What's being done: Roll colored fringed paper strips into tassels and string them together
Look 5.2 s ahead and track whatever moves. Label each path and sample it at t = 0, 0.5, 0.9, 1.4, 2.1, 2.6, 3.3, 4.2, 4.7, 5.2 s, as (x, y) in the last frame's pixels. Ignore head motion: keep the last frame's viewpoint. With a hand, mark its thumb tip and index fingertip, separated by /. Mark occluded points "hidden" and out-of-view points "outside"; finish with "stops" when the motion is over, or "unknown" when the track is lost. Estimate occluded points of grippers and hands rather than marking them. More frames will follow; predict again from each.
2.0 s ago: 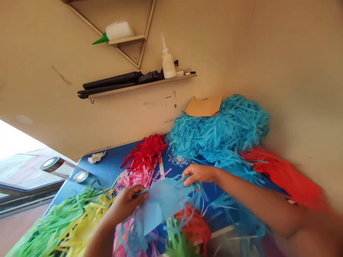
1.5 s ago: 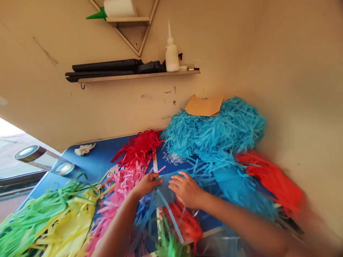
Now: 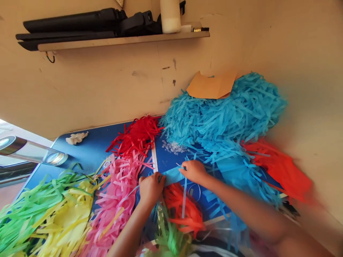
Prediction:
blue fringed paper strip: (173, 176) (179, 173) (172, 173) (170, 173) (171, 172) (171, 170) (172, 172) (170, 171) (170, 171) (172, 173)
left hand: (163, 175)/(160, 179) (165, 182)/(168, 184) (162, 182)/(168, 180) (162, 177)/(162, 180) (162, 177)/(167, 178) (166, 174)/(168, 176) (163, 175)/(162, 177) (164, 176)/(168, 176) (166, 172)/(167, 174) (162, 177)/(163, 178)
right hand: (180, 169)/(183, 169) (190, 159)/(188, 157) (184, 174)/(178, 172) (179, 167)/(180, 167) (176, 174)/(176, 170) (174, 172)/(176, 169) (181, 167)/(182, 166) (176, 170)/(178, 172) (172, 171)/(172, 168) (182, 169)/(184, 169)

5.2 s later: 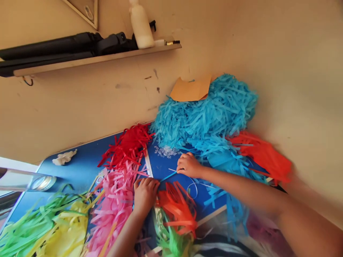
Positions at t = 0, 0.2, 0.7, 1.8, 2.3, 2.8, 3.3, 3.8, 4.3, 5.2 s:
blue fringed paper strip: (168, 177) (169, 175) (172, 174) (151, 201) (161, 232) (140, 236) (160, 244) (168, 252) (170, 256) outside
white string: (194, 188) (194, 188) (194, 188) (194, 188) (194, 188) (194, 188) (173, 177) (170, 201) (173, 202) (170, 205)
left hand: (158, 182)/(160, 183) (158, 181)/(158, 182) (161, 181)/(169, 178) (146, 206)/(148, 203) (154, 223)/(157, 215) (125, 224)/(127, 221) (158, 201)/(160, 205) (168, 202)/(170, 204) (172, 205)/(174, 206) (169, 208)/(171, 207)
right hand: (177, 171)/(178, 171) (178, 170)/(180, 169) (176, 169)/(175, 169) (147, 210)/(155, 208) (150, 223)/(159, 212) (179, 154)/(177, 153) (173, 182)/(171, 181) (173, 197)/(173, 198) (176, 200)/(174, 202) (176, 202)/(175, 206)

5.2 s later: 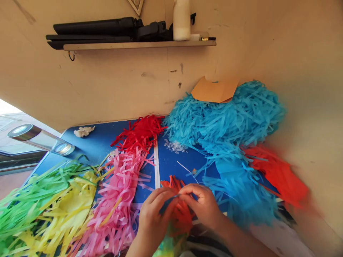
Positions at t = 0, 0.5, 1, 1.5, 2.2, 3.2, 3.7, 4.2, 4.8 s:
blue fringed paper strip: (166, 244) (166, 245) (166, 206) (159, 218) (162, 223) (164, 206) (157, 210) (150, 214) hidden
white string: (178, 195) (178, 195) (174, 195) (176, 166) (169, 186) (174, 195) (227, 174) (257, 161) (257, 161)
left hand: (174, 198)/(176, 197) (173, 198)/(178, 200) (171, 197)/(171, 201) (161, 188)/(161, 189) (164, 189)/(160, 192) (173, 198)/(166, 196) (176, 212)/(184, 214) (158, 149)/(160, 151) unknown
right hand: (181, 194)/(179, 197) (180, 194)/(179, 197) (177, 190)/(176, 193) (178, 170)/(176, 173) (174, 188)/(176, 191) (172, 193)/(172, 197) unknown

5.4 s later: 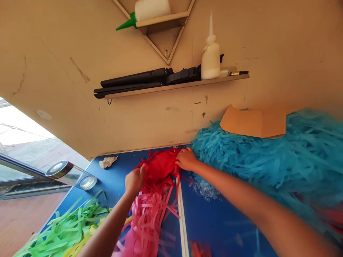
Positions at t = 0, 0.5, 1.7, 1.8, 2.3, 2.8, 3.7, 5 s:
red fringed paper strip: (160, 166) (169, 163) (168, 162) (167, 162) (165, 164) (161, 171) (152, 197) outside
left hand: (147, 167)/(146, 175) (169, 174)/(167, 172) (160, 167)/(159, 162) (158, 168)/(158, 164) (159, 175)/(159, 171) (151, 169)/(148, 170) (136, 208)/(137, 203) outside
right hand: (177, 162)/(179, 161) (184, 164)/(185, 165) (159, 194)/(163, 178) (159, 194)/(163, 179) (159, 192)/(163, 179) (160, 192)/(164, 181) (137, 231)/(130, 222) (225, 221)/(231, 206)

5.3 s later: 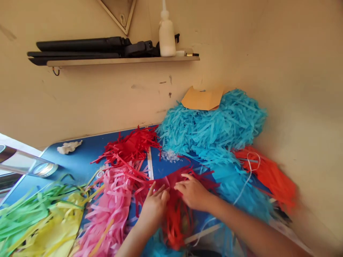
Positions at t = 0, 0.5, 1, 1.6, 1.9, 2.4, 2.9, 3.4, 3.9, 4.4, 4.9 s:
red fringed paper strip: (173, 184) (170, 182) (170, 184) (170, 182) (173, 180) (171, 179) (169, 180) stops
left hand: (162, 201)/(170, 198) (161, 196)/(163, 183) (163, 183)/(161, 187) (163, 180)/(159, 186) (163, 181)/(163, 180) (166, 190)/(167, 185) (159, 186)/(164, 186) (160, 179)/(157, 186) (160, 180)/(164, 182) (161, 179)/(164, 179) (158, 180)/(157, 183)
right hand: (181, 198)/(173, 191) (179, 184)/(178, 184) (174, 176)/(176, 178) (175, 175)/(177, 177) (181, 170)/(182, 169) (180, 179)/(180, 180) (178, 178)/(179, 180) (178, 174)/(181, 176) (176, 179)/(177, 177) (173, 175)/(173, 173) (180, 172)/(181, 173)

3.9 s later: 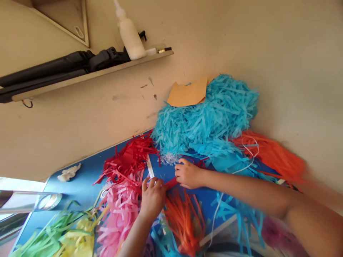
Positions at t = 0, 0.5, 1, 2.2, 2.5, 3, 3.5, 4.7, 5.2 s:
left hand: (163, 188)/(168, 189) (164, 186)/(167, 185) (161, 188)/(162, 190) (164, 185)/(169, 183) (167, 182)/(169, 182) (165, 181)/(168, 181) (161, 184)/(164, 186) (171, 186)/(170, 189) (161, 215)/(165, 208)
right hand: (179, 182)/(180, 180) (175, 179)/(176, 177) (182, 173)/(183, 174) (173, 177)/(176, 179) (172, 175)/(175, 176) (172, 179)/(172, 175) (180, 173)/(183, 174) (175, 178)/(176, 184) (158, 228)/(170, 220)

